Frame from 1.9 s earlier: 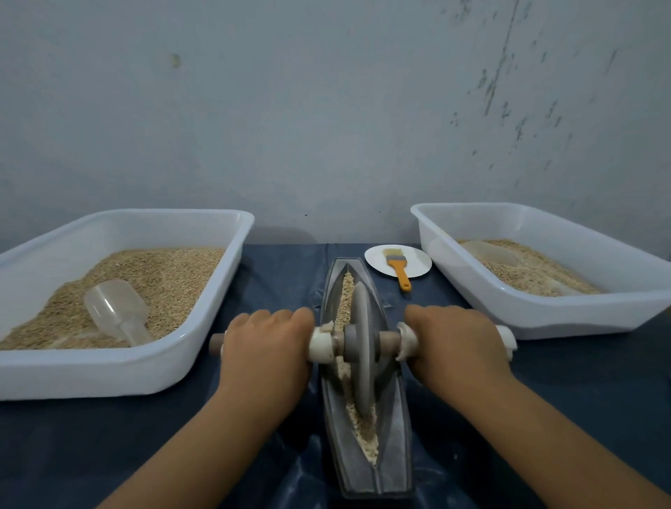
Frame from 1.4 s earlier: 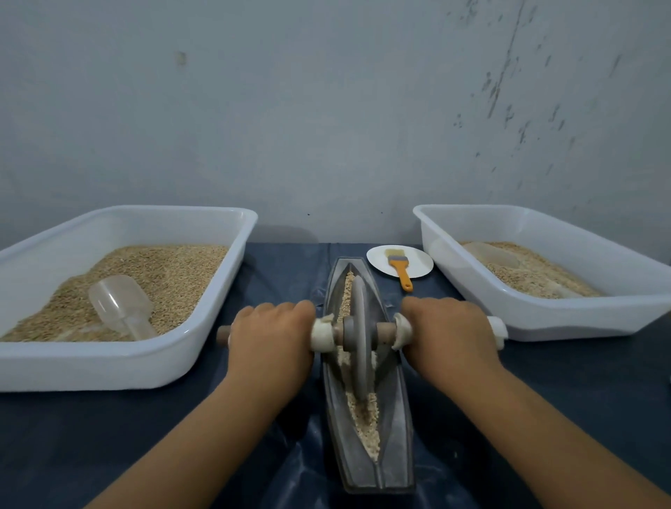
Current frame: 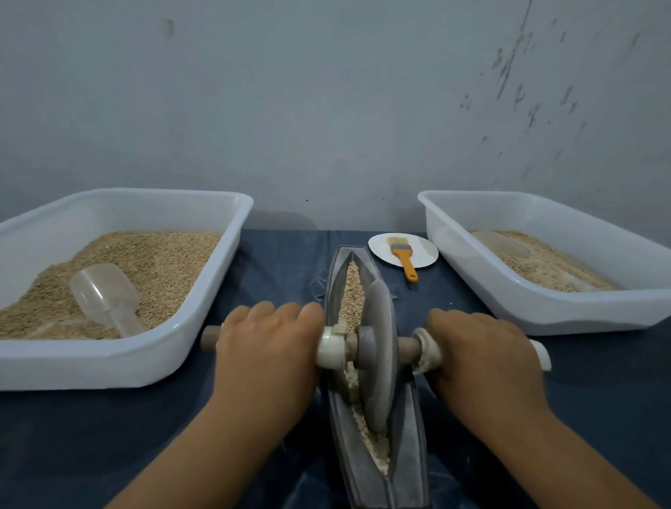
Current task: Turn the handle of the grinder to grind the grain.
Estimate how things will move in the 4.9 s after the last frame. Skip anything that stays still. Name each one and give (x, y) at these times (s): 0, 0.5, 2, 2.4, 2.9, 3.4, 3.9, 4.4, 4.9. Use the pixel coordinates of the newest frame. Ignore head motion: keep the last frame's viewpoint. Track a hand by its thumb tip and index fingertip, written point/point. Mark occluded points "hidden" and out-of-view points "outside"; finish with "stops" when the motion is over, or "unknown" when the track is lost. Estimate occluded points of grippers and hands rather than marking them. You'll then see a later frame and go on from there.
metal grinding wheel with axle handles: (380, 349) (370, 353) (372, 344) (361, 323) (365, 329) (366, 333) (367, 327) (368, 333) (369, 342)
left hand: (295, 369)/(298, 353) (285, 377)/(290, 364) (297, 363)/(301, 351) (304, 317)/(303, 315) (301, 339)/(302, 333) (298, 347)/(301, 339) (295, 339)/(299, 335) (298, 345)/(300, 340) (292, 363)/(296, 351)
right hand: (435, 362)/(445, 357) (440, 371)/(440, 353) (430, 355)/(434, 344) (402, 311)/(408, 308) (413, 322)/(417, 319) (414, 331)/(421, 323) (416, 324)/(419, 320) (415, 331)/(422, 325) (426, 353)/(432, 338)

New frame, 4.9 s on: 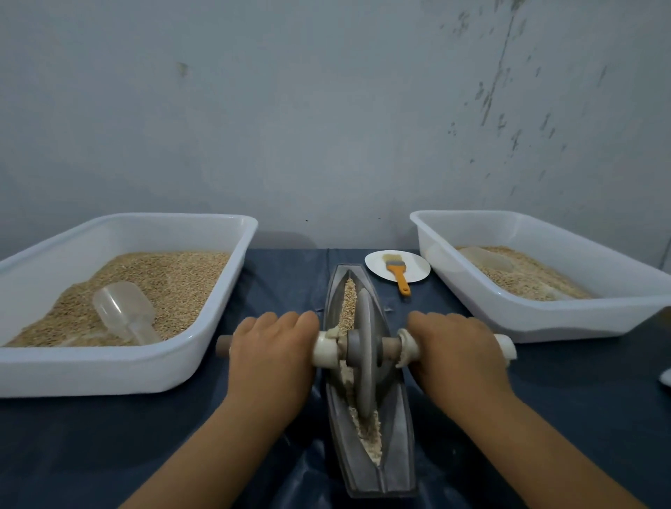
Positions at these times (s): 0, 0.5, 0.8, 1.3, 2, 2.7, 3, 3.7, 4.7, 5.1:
metal grinding wheel with axle handles: (365, 348) (368, 361) (363, 338) (360, 328) (368, 357) (367, 353) (360, 337) (366, 363) (364, 334) (363, 333)
left hand: (295, 369)/(299, 357) (291, 384)/(296, 371) (307, 349)/(308, 340) (310, 323)/(310, 321) (294, 376)/(300, 364) (293, 370)/(298, 361) (302, 348)/(303, 342) (294, 388)/(297, 374) (305, 343)/(307, 337) (300, 342)/(304, 337)
right hand: (417, 359)/(420, 344) (429, 388)/(430, 363) (409, 330)/(411, 326) (403, 319)/(406, 316) (428, 379)/(428, 361) (429, 371)/(426, 355) (412, 339)/(411, 330) (430, 380)/(428, 365) (409, 333)/(410, 327) (404, 328)/(407, 325)

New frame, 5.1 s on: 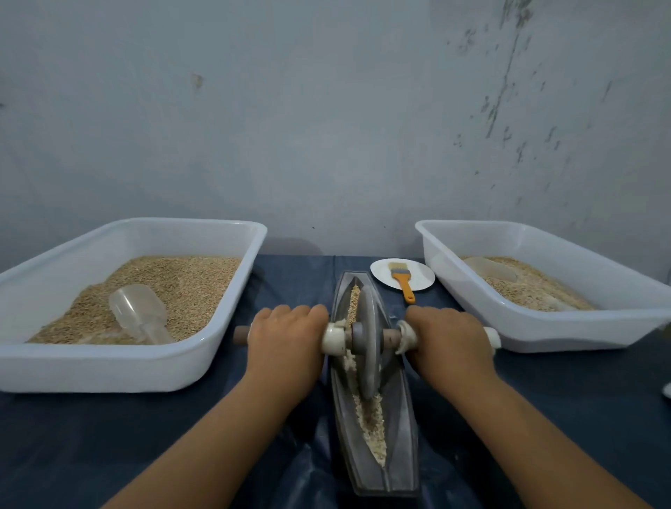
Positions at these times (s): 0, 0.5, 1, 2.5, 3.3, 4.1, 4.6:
metal grinding wheel with axle handles: (369, 338) (379, 359) (380, 368) (370, 361) (369, 348) (367, 364) (367, 366)
left hand: (308, 345)/(312, 340) (291, 370)/(295, 357) (281, 388)/(287, 373) (284, 380)/(283, 372) (283, 371)/(285, 361) (281, 385)/(282, 377) (281, 386)/(281, 381)
right hand: (408, 334)/(412, 331) (427, 367)/(440, 362) (445, 395)/(453, 380) (434, 374)/(442, 361) (419, 344)/(424, 339) (437, 376)/(444, 365) (438, 383)/(445, 369)

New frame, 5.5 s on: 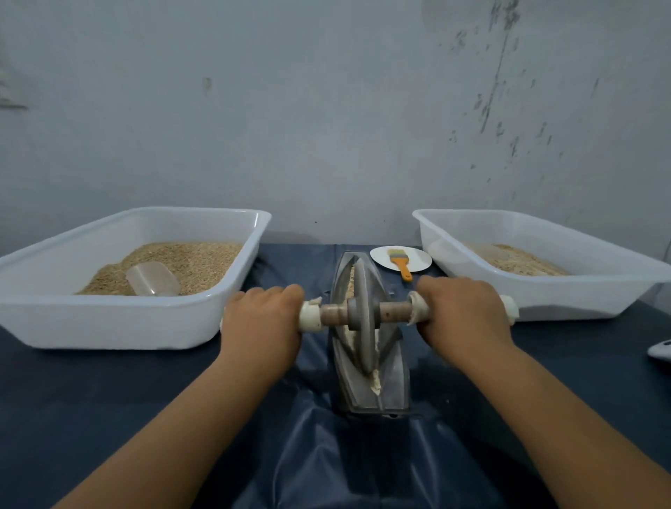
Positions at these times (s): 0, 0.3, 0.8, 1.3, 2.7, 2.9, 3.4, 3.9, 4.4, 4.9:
metal grinding wheel with axle handles: (363, 313) (365, 304) (374, 318) (373, 309) (373, 307) (374, 314) (375, 320) (381, 323) (370, 313) (370, 316)
left hand: (292, 317)/(290, 313) (298, 300)/(296, 300) (299, 310)/(295, 306) (301, 301)/(299, 299) (311, 302)/(306, 299) (299, 314)/(300, 306) (295, 328)/(301, 314) (300, 318)/(302, 309) (299, 319)/(301, 310) (294, 322)/(299, 311)
right hand: (422, 309)/(425, 304) (417, 298)/(418, 297) (426, 338)/(416, 322) (419, 326)/(413, 314) (409, 320)/(413, 312) (411, 338)/(416, 323) (412, 346)/(410, 322) (418, 355)/(413, 333) (416, 330)/(417, 316) (416, 334)/(411, 318)

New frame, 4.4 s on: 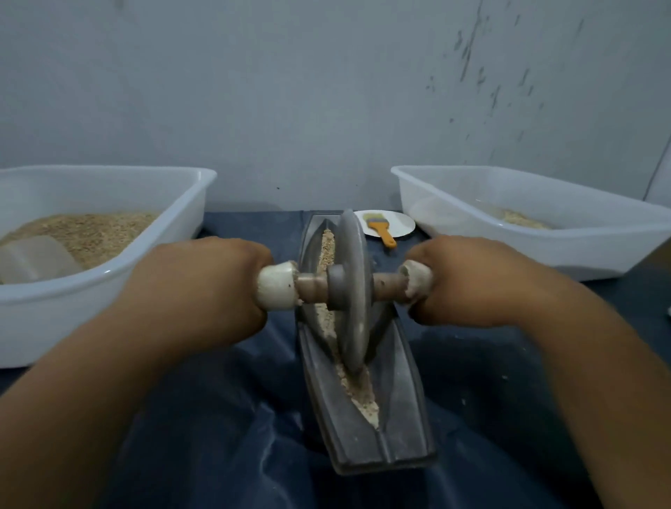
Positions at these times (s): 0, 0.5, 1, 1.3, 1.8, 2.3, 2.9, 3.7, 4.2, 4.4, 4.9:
metal grinding wheel with axle handles: (351, 288) (352, 293) (345, 275) (351, 294) (337, 274) (339, 282) (342, 278) (334, 272) (344, 268) (352, 274) (343, 267)
left hand: (252, 302)/(253, 291) (244, 308)/(250, 291) (260, 276)/(249, 274) (255, 296)/(254, 289) (251, 286)/(256, 277) (253, 289)/(246, 284) (252, 284)/(251, 277) (251, 288)/(253, 279) (257, 271)/(258, 262) (261, 267)/(266, 258) (259, 262)/(259, 256)
right hand: (412, 306)/(413, 288) (414, 312)/(407, 292) (396, 272)/(407, 270) (412, 296)/(425, 289) (397, 268)/(401, 263) (402, 280)/(411, 273) (404, 278)/(412, 272) (395, 268)/(405, 262) (396, 272)/(409, 267) (405, 291)/(417, 282) (403, 269)/(414, 265)

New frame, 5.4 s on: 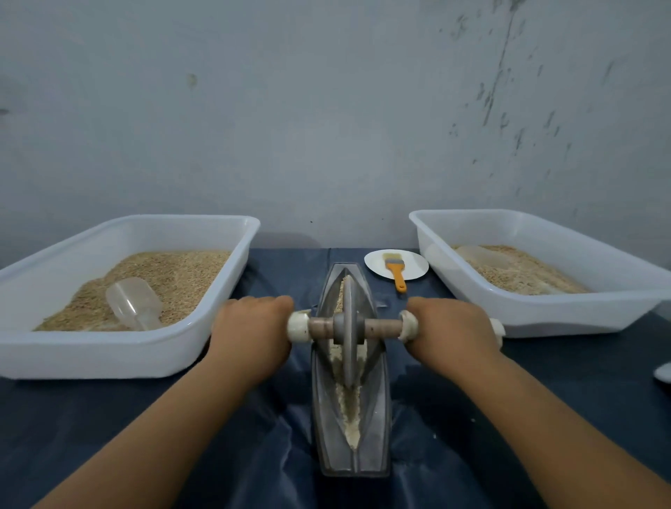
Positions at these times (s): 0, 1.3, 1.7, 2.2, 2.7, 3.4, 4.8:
metal grinding wheel with axle handles: (349, 329) (351, 353) (348, 325) (346, 320) (346, 324) (357, 356) (352, 339)
left hand: (286, 326)/(282, 322) (271, 372)/(269, 359) (288, 321)/(285, 318) (290, 318)/(287, 315) (289, 321)/(285, 320) (271, 373)/(274, 362) (288, 344)/(286, 338)
right hand: (405, 326)/(414, 325) (416, 350)/(430, 348) (401, 327)/(409, 321) (398, 319)/(402, 314) (398, 323)/(399, 318) (411, 360)/(426, 357) (400, 334)/(411, 333)

